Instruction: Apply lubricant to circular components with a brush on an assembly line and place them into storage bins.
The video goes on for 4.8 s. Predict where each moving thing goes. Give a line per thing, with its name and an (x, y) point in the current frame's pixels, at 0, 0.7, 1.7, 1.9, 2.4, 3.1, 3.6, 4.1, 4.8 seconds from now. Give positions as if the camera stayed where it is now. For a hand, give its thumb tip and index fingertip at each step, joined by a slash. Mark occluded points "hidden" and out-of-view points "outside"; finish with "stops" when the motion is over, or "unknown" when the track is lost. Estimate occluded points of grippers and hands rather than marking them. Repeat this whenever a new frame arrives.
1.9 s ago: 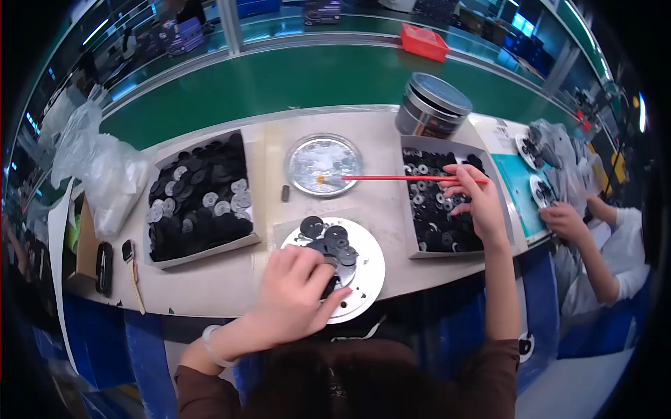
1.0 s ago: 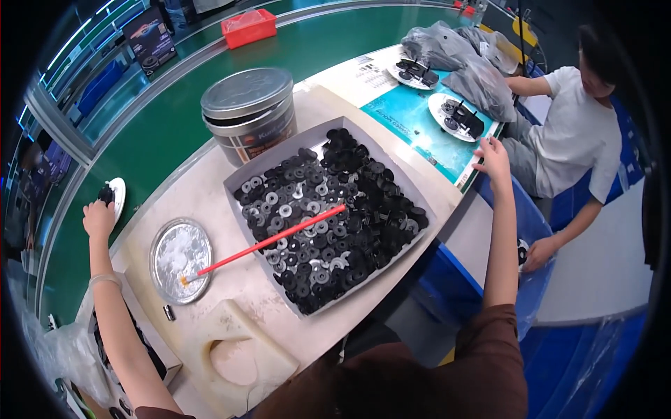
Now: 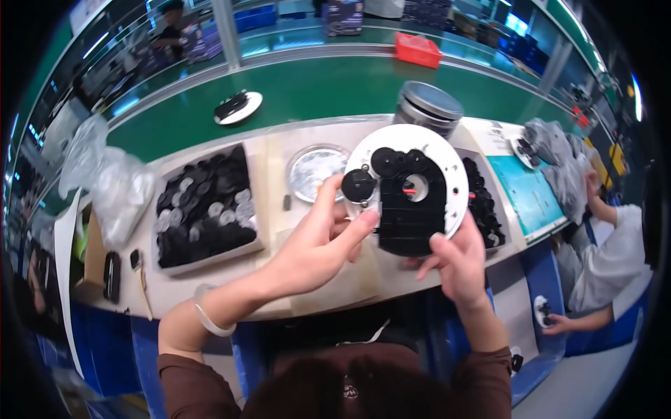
red-handled brush: (407, 192) (407, 192) (407, 192) (395, 189) (396, 144) (416, 193) (412, 148) (435, 208) (441, 175)
white disc with black gears: (406, 189) (322, 264) (326, 264) (328, 262) (319, 257) (308, 248) (306, 248) (313, 249) (319, 252)
left hand: (374, 213)/(364, 180) (335, 270)/(319, 251) (352, 284)/(350, 250) (345, 287)/(354, 253) (344, 292)/(346, 260) (349, 291)/(350, 260) (349, 290)/(347, 259) (347, 291)/(348, 261) (343, 294)/(345, 262)
right hand: (433, 235)/(434, 195) (378, 240)/(370, 218) (445, 197)/(432, 163) (459, 197)/(455, 188) (358, 164)/(354, 157) (367, 180)/(362, 175) (403, 138)/(397, 145) (386, 191)/(380, 188) (447, 151)/(438, 161)

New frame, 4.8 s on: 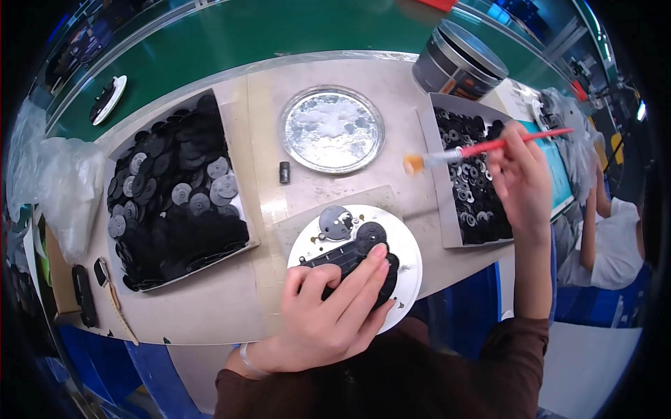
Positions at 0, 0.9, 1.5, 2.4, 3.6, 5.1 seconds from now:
red-handled brush: (489, 146) (500, 294) (503, 264) (449, 154) (436, 172) (436, 172)
white disc with black gears: (355, 268) (362, 267) (362, 267) (365, 270) (247, 55) (124, 83)
white disc with black gears: (547, 121) (547, 121) (547, 121) (547, 121) (547, 121) (406, 279)
left hand: (374, 302)/(381, 268) (367, 307)/(375, 278) (371, 305)/(372, 279) (370, 300)/(373, 274) (251, 51)/(237, 51) (425, 350)/(440, 328)
right hand: (513, 125)/(501, 135) (479, 295)/(493, 293) (502, 258)/(502, 251) (473, 152)/(458, 145) (544, 152)/(537, 149) (436, 221)/(421, 225)

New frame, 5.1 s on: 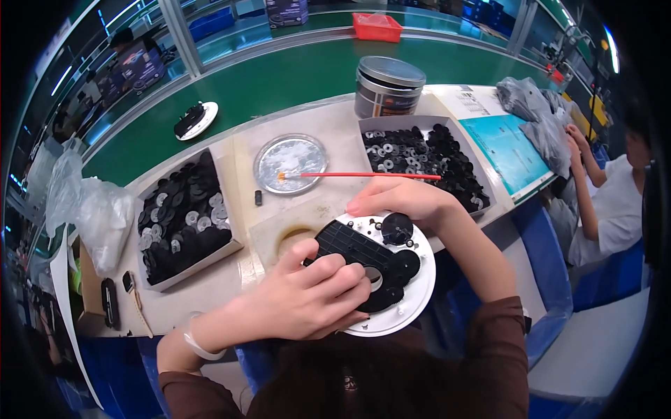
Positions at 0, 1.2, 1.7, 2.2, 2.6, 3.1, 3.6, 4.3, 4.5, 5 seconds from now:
red-handled brush: (360, 174) (354, 134) (330, 113) (367, 138) (376, 123) (388, 137) (383, 145) (412, 189) (408, 191) (415, 232)
white disc with black gears: (371, 274) (318, 255) (325, 257) (333, 269) (336, 273) (331, 273) (332, 274) (325, 278) stops
left hand: (359, 308)/(361, 282) (331, 270)/(313, 264) (332, 268)/(313, 251) (330, 274)/(318, 240) (331, 275)/(319, 244) (329, 275)/(318, 248) (329, 273)/(317, 249) (326, 274)/(314, 251) (327, 275)/(314, 252) (324, 281)/(314, 251)
right hand: (349, 205)/(346, 214) (394, 97)/(386, 106) (301, 142)/(305, 141) (322, 150)/(319, 148) (340, 131)/(337, 134) (378, 129)/(376, 131) (327, 151)/(324, 148) (406, 167)/(405, 178) (393, 180)/(394, 185) (377, 228)/(385, 224)

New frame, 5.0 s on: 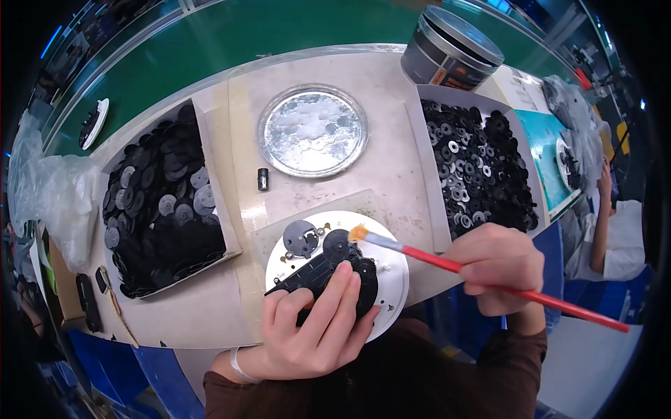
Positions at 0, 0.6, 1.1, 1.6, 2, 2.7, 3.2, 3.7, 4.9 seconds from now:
red-handled brush: (491, 281) (495, 300) (497, 245) (521, 265) (446, 149) (406, 158) stops
white disc with black gears: (337, 279) (338, 276) (339, 277) (330, 280) (318, 297) (361, 355) (232, 55) (191, 54) (84, 137)
white disc with black gears: (568, 164) (568, 164) (568, 164) (568, 164) (568, 164) (568, 164) (568, 164) (568, 164) (394, 169)
left hand: (354, 308)/(351, 279) (354, 312)/(352, 282) (356, 312)/(350, 282) (362, 309)/(352, 283) (363, 301)/(354, 277) (360, 336)/(351, 316) (225, 58)/(214, 53) (180, 61)/(178, 52) (381, 264)/(314, 169)
right hand: (461, 284)/(469, 277) (464, 312)/(470, 297) (484, 249)/(486, 242) (511, 276)/(513, 262) (437, 148)/(423, 140) (528, 168)/(519, 166) (565, 180)/(561, 175) (567, 181)/(562, 181) (429, 259)/(427, 196)

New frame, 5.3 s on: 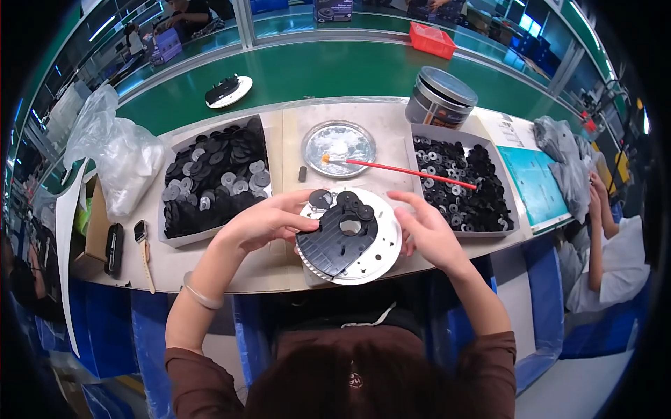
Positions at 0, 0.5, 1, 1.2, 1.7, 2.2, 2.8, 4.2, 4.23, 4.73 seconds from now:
red-handled brush: (401, 170) (401, 170) (401, 170) (401, 170) (401, 170) (395, 129) (442, 141) (446, 193) (446, 194) (441, 241)
white disc with black gears: (349, 235) (346, 238) (345, 241) (345, 240) (347, 240) (351, 254) (359, 268) (350, 269) stops
left hand: (317, 227)/(328, 196) (339, 238)/(332, 219) (360, 257)/(349, 241) (360, 257)/(350, 243) (362, 253)/(363, 220) (358, 263)/(365, 226) (361, 268)/(364, 232) (355, 271)/(356, 238) stops
right hand: (398, 210)/(388, 198) (392, 227)/(391, 205) (387, 223)/(380, 202) (389, 225)/(383, 204) (468, 185)/(466, 162) (456, 120)/(453, 106) (389, 142)/(391, 139) (458, 170)/(458, 180) (459, 173)/(458, 183) (432, 239)/(434, 235)

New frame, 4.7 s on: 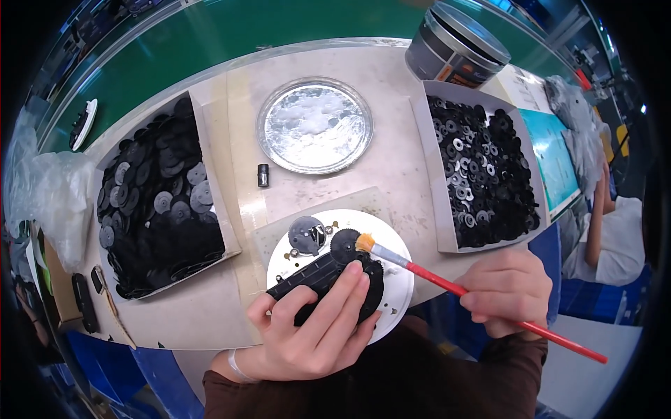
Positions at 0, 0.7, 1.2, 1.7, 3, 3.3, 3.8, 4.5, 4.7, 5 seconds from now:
red-handled brush: (480, 300) (500, 294) (488, 245) (491, 251) (418, 171) stops
white disc with black gears: (340, 278) (340, 277) (340, 277) hidden (342, 299) (341, 168) (231, 36) (184, 36) stops
white disc with black gears: hidden hidden (567, 161) (567, 161) (567, 161) (567, 161) (559, 164) (580, 138) (477, 140) (365, 257)
right hand: (475, 314)/(474, 300) (484, 311)/(483, 290) (506, 236)/(494, 236) (506, 243)/(497, 241) (550, 150)/(537, 150) (573, 180)/(577, 179) (572, 187)/(566, 184) (590, 183)/(582, 159) (510, 216)/(510, 152) (429, 217)/(400, 203)

